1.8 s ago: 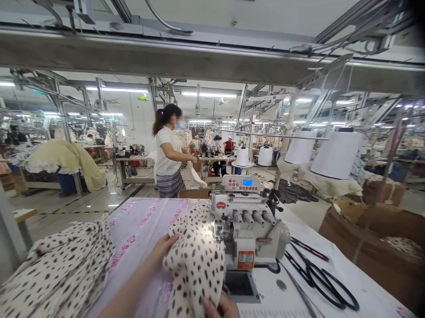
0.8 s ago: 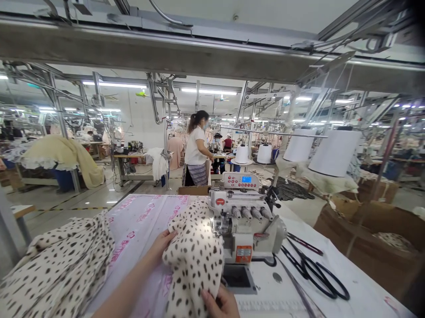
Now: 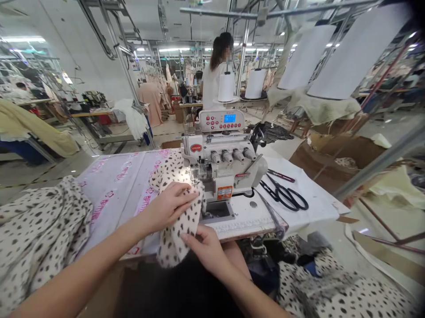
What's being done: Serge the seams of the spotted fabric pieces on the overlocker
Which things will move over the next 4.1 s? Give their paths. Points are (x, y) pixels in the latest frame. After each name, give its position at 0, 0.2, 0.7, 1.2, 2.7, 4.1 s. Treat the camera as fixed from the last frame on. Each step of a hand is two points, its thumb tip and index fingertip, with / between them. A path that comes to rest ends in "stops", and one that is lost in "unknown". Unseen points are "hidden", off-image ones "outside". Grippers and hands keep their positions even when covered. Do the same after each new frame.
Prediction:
cream spotted fabric piece: (179, 205) (180, 202) (182, 199) (178, 190) (179, 195) (172, 173)
left hand: (188, 203)/(199, 196) (188, 202)/(200, 194) (191, 201)/(200, 192) (188, 202)/(200, 193) (187, 232)/(193, 228) (174, 187)/(188, 184)
right hand: (183, 234)/(181, 239) (186, 226)/(183, 230) (184, 229)/(187, 236) (190, 216)/(199, 226) (200, 235)/(192, 234) (201, 197)/(196, 199)

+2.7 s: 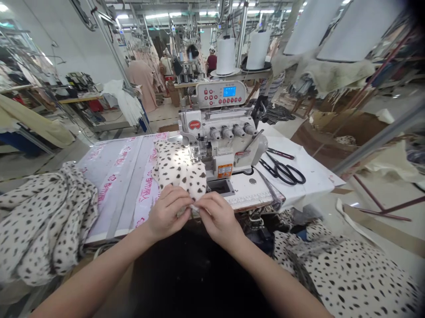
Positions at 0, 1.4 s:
cream spotted fabric piece: (179, 171) (170, 152)
left hand: (189, 205)/(194, 201) (174, 166)/(188, 163)
right hand: (202, 206)/(194, 206) (201, 174)/(196, 176)

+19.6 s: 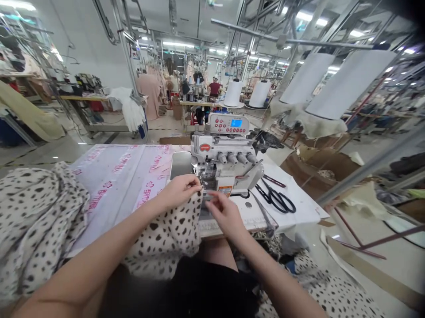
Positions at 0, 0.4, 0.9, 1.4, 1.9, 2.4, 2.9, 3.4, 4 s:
cream spotted fabric piece: (169, 233) (173, 230) (178, 224) (181, 219) (177, 217) (171, 219) (171, 227) (173, 212) (172, 204)
left hand: (199, 187)/(198, 190) (198, 185)/(200, 187) (191, 177)/(194, 177) (175, 213)/(167, 195) (159, 234)/(161, 226) (149, 240)/(154, 228) (148, 234)/(148, 223) (149, 219)/(150, 214) (164, 183)/(157, 184)
right hand: (207, 204)/(206, 196) (203, 188)/(206, 190) (206, 180)/(205, 182) (198, 242)/(201, 239) (201, 236)/(205, 222) (196, 247)/(202, 239) (198, 279)/(196, 269) (202, 234)/(203, 251) unknown

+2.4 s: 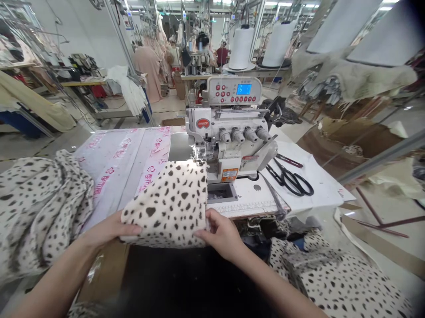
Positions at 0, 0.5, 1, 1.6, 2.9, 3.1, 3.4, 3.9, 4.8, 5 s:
cream spotted fabric piece: (169, 205) (168, 215) (170, 198) (168, 190) (184, 186) (185, 183) (189, 181) (188, 168) (185, 165) (184, 169)
left hand: (145, 227)/(152, 214) (141, 224)/(145, 209) (142, 207)/(147, 200) (154, 168)/(151, 169) (193, 180)/(202, 174) (196, 180)/(205, 172) (197, 182)/(206, 172) (197, 178)/(206, 168) (190, 183)/(202, 176) (188, 208)/(198, 196)
right hand: (197, 233)/(203, 224) (196, 267)/(195, 256) (201, 221)/(204, 237) unknown

